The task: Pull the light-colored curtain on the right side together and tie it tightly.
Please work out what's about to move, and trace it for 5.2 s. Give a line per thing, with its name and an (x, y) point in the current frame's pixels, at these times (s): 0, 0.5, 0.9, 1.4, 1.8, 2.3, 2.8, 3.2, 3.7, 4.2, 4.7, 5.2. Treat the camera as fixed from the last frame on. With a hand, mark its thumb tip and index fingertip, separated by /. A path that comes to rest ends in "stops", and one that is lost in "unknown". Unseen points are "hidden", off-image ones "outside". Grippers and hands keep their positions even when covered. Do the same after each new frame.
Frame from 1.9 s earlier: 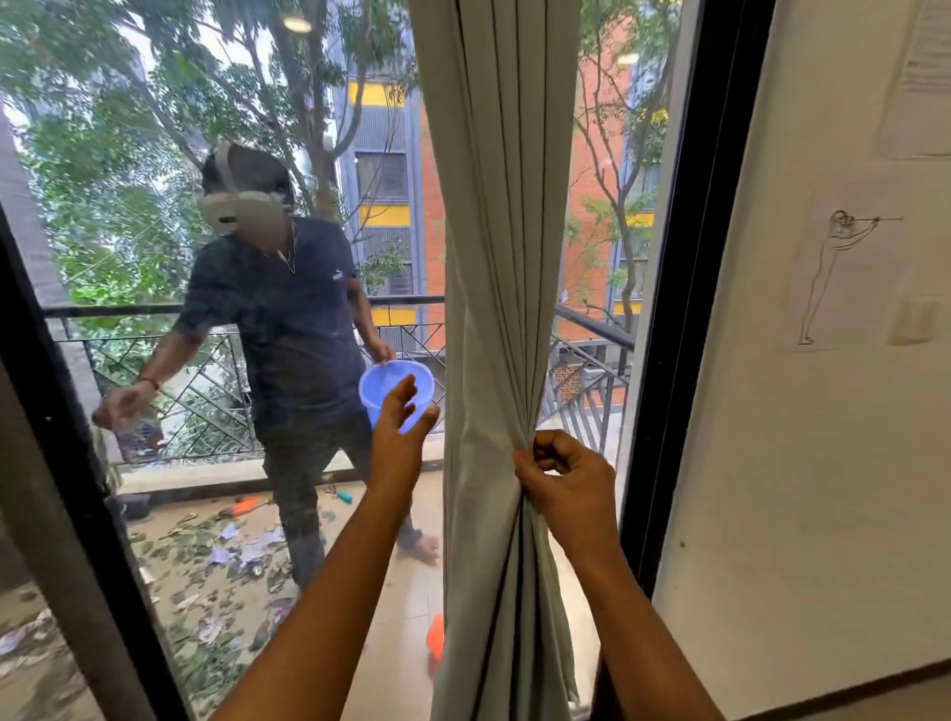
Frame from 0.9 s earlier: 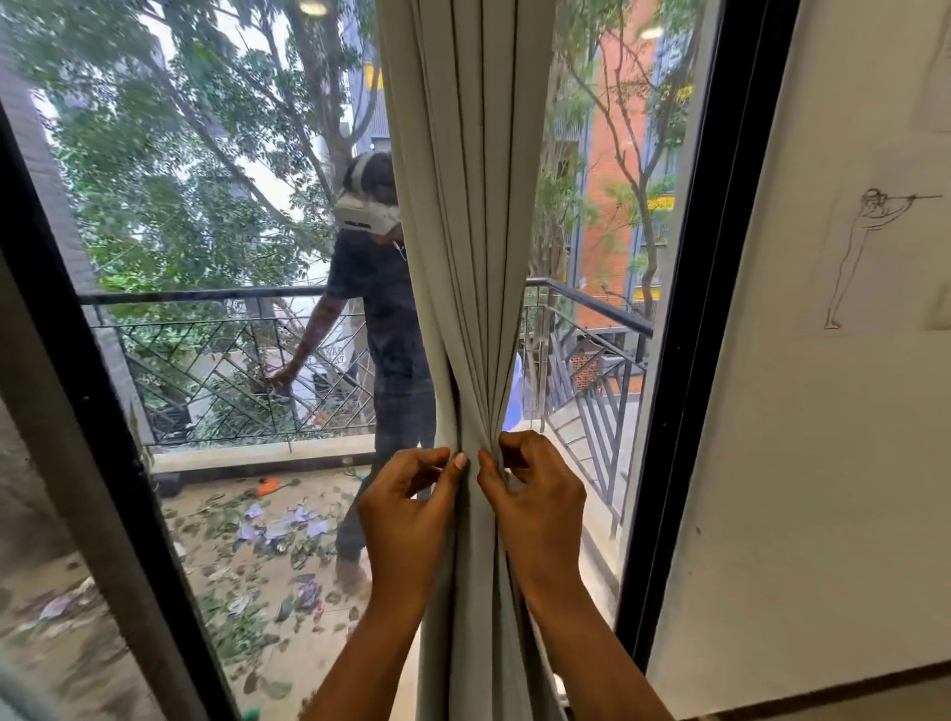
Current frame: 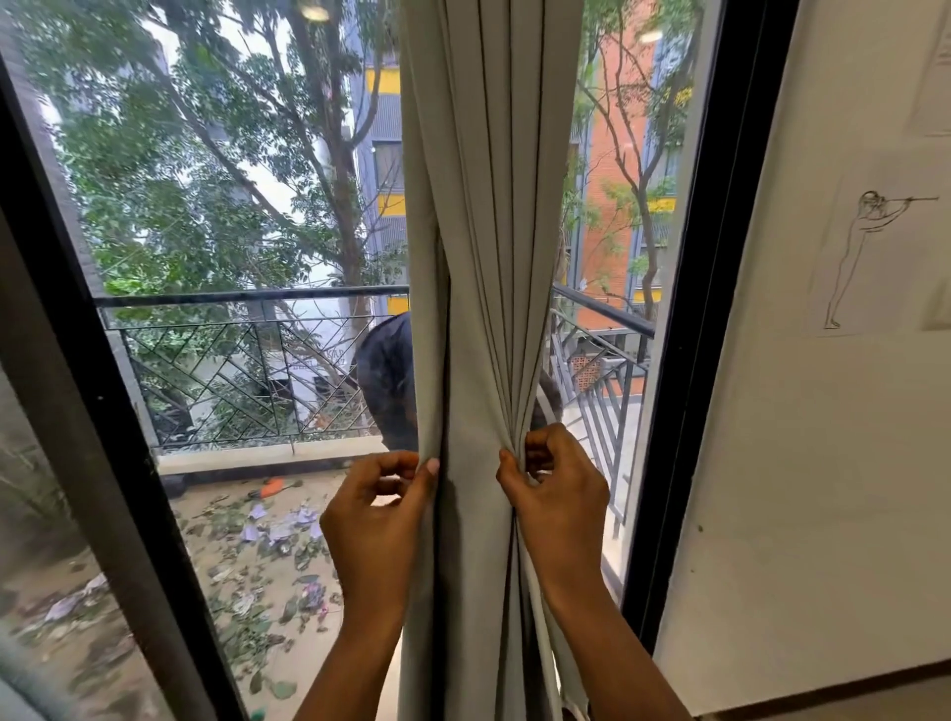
light grey-green curtain: (478, 387) (480, 383) (483, 380) (499, 374) (525, 370) (491, 378) (493, 377) (495, 382) (488, 385) stops
left hand: (429, 461)/(418, 466) (473, 475)/(470, 465) (466, 473)/(479, 455) (437, 429)/(441, 406) (483, 406)/(494, 405) (439, 464)/(457, 437) (469, 453)/(445, 419) (478, 458)/(476, 443) (464, 457)/(460, 445) (473, 459)/(473, 444) (481, 461)/(468, 440) (497, 456)/(477, 433)
right hand: (500, 456)/(523, 453) (480, 458)/(496, 464) (483, 457)/(492, 450) (504, 450)/(514, 442) (546, 446)/(550, 438) (524, 448)/(533, 442) (495, 454)/(511, 446) (478, 439)/(509, 441) (479, 421)/(502, 420) (490, 453)/(499, 448) (498, 458)/(483, 437) (511, 464)/(492, 430)

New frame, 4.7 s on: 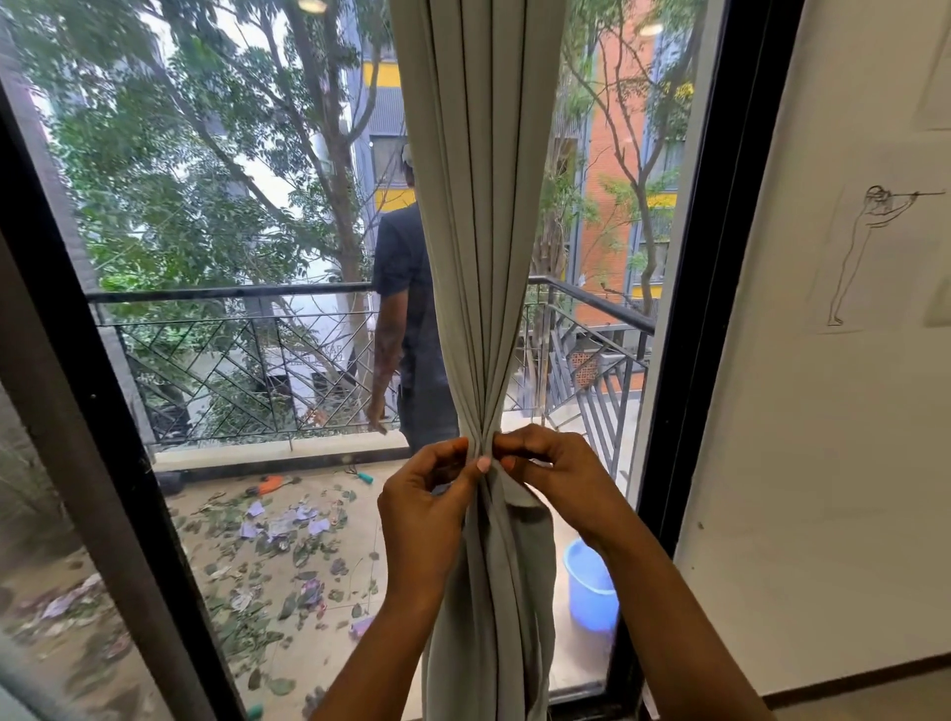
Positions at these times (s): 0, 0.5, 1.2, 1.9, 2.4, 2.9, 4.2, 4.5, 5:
light grey-green curtain: (478, 387) (483, 383) (492, 372) (489, 371) (497, 378) (502, 372) (474, 370) (483, 369) (484, 368)
left hand: (482, 460)/(469, 439) (498, 455)/(478, 431) (490, 424)/(490, 424) (492, 431)/(490, 430) (504, 431)/(500, 412) (509, 434)/(506, 415) (480, 404)/(452, 400) (473, 401)/(462, 394) (477, 417)/(471, 385)
right hand: (499, 457)/(485, 436) (513, 463)/(493, 429) (518, 474)/(497, 418) (514, 415)/(501, 402) (530, 439)/(514, 422) (529, 434)/(518, 412) (468, 467)/(486, 434) (468, 447)/(478, 452) (508, 398)/(495, 418)

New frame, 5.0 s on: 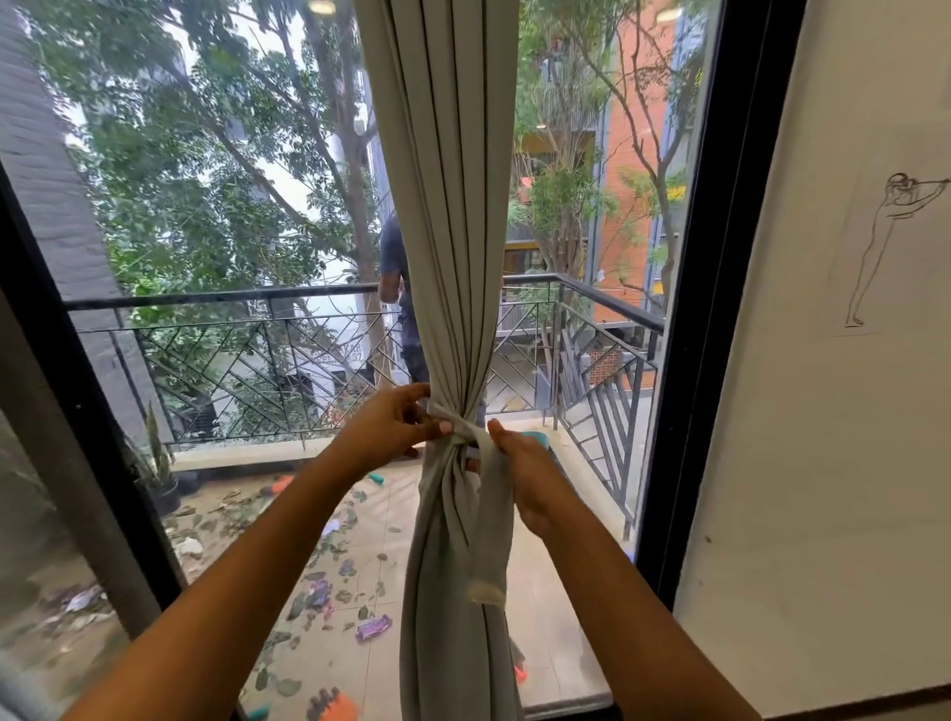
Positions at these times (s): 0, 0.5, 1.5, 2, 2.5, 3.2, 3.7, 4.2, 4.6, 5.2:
light grey-green curtain: (458, 379) (464, 373) (452, 371) (466, 368) (471, 365) (473, 369) (445, 368) (451, 362) stops
left hand: (448, 432)/(444, 397) (482, 417)/(459, 394) (455, 404)/(449, 395) (466, 406)/(467, 398) (434, 385)/(450, 383) (438, 465)/(457, 415) (434, 401)/(428, 398) (438, 395)/(438, 376) (440, 415)/(444, 403) (444, 427)/(444, 413)
right hand: (481, 411)/(473, 431) (462, 438)/(497, 428) (484, 450)/(458, 432) (503, 387)/(510, 382) (469, 430)/(468, 404) (479, 428)/(502, 384) (463, 429)/(468, 422) (455, 412)/(461, 407) (460, 409)/(471, 407) (468, 419)/(471, 408)

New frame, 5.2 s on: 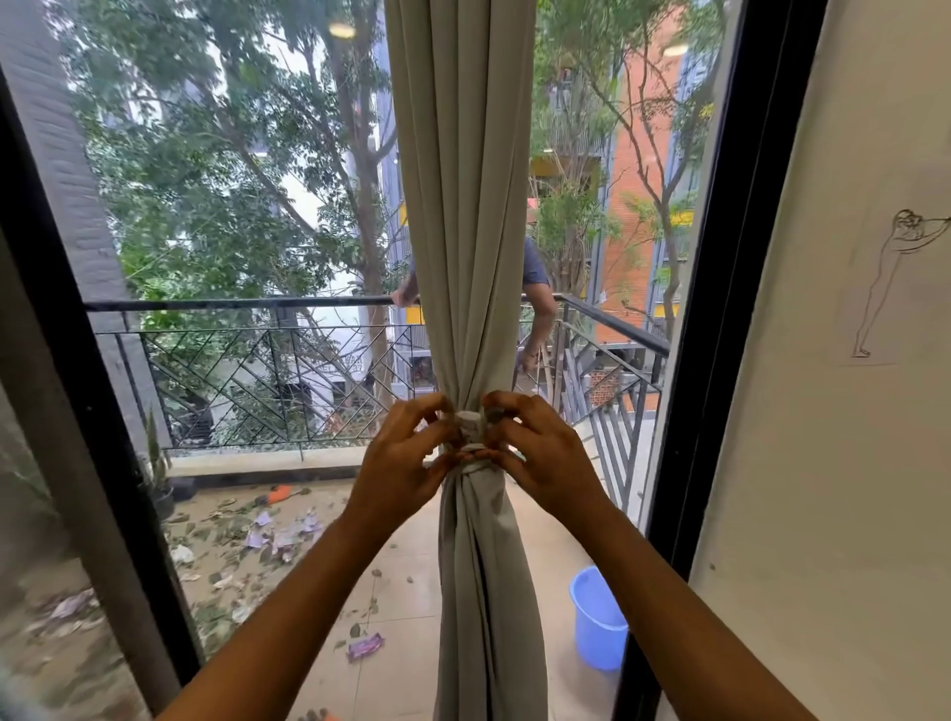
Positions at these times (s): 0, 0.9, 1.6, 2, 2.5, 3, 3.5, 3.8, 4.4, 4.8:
light grey-green curtain: (474, 379) (490, 380) (483, 379) (479, 383) (472, 386) (480, 393) (488, 393) (491, 393) (483, 390) (475, 417)
left hand: (459, 442)/(459, 428) (473, 424)/(469, 419) (467, 434)/(456, 428) (466, 428)/(458, 426) (461, 423)/(451, 422) (461, 438)/(447, 436) (465, 435)/(453, 426) (478, 432)/(463, 427) (500, 415)/(474, 386) (481, 500)/(461, 448)
right hand: (483, 435)/(486, 424) (488, 426)/(501, 418) (481, 426)/(479, 424) (481, 426)/(480, 426) (470, 459)/(474, 456) (464, 463)/(468, 456) (459, 455)/(469, 478) (470, 511)/(485, 541) (484, 509)/(496, 529) (463, 511)/(475, 476)

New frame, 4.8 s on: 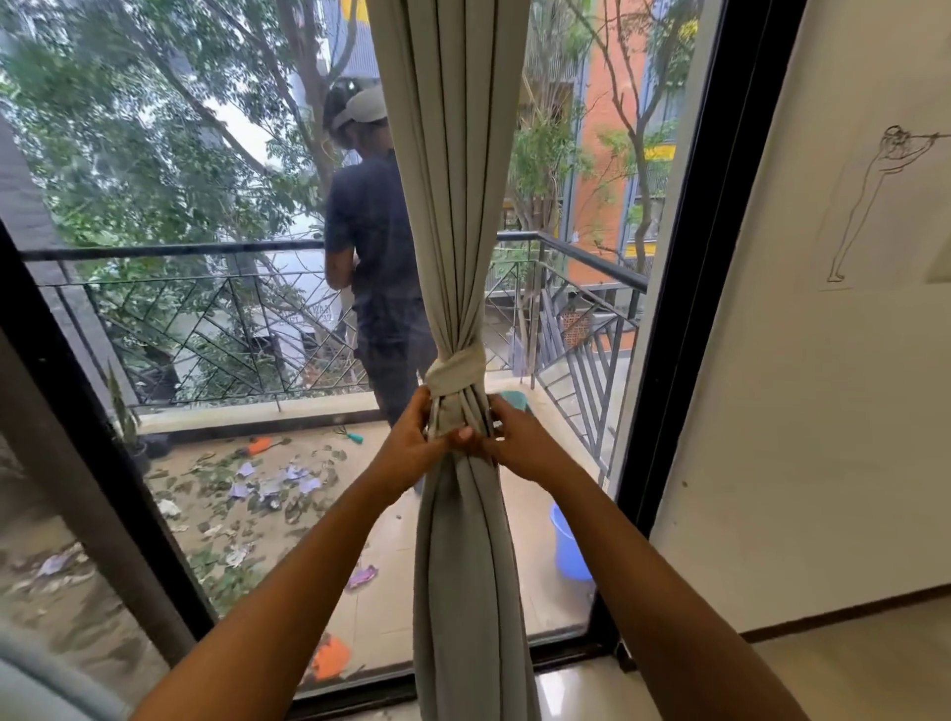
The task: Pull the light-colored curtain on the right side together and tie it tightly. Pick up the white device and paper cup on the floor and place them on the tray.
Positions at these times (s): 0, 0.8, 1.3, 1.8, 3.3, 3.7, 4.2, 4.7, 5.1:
light grey-green curtain: (458, 357) (480, 669) stops
left hand: (478, 430)/(454, 382) (453, 578)/(426, 567) outside outside outside outside outside outside outside
right hand: (460, 442)/(469, 409) (486, 561)/(520, 520) outside outside outside outside outside outside outside

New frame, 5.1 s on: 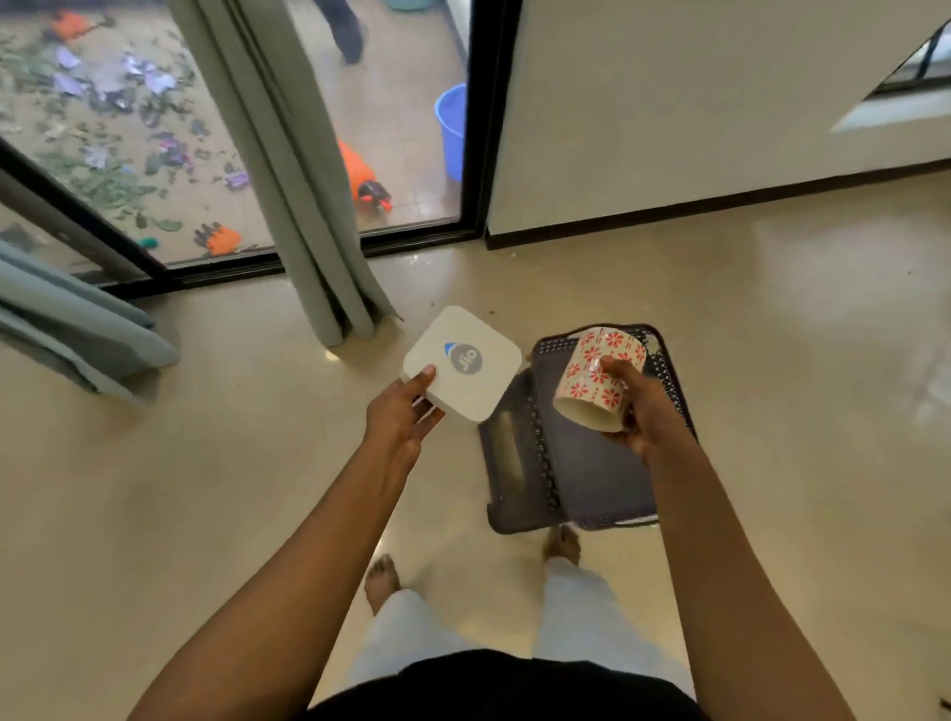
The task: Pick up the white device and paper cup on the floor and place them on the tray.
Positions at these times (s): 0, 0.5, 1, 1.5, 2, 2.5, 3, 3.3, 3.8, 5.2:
white square Jio device: (464, 363) (579, 386) (572, 384) (567, 382) (568, 380) (556, 373) (556, 373) hidden hidden hidden
cup with red flower pattern: (599, 379) (670, 378) (637, 358) (637, 363) (642, 362) (652, 357) hidden hidden hidden hidden
left hand: (434, 372)/(426, 375) (573, 369)/(551, 353) (582, 415)/(583, 360) (565, 410)/(580, 365) (564, 412)/(582, 368) (528, 375)/(513, 361) outside outside outside outside
right hand: (598, 366)/(601, 372) (651, 373)/(671, 358) (631, 367)/(624, 340) (630, 391)/(612, 346) (623, 387)/(637, 338) (569, 372)/(574, 346) (17, 515)/(48, 497) outside outside outside

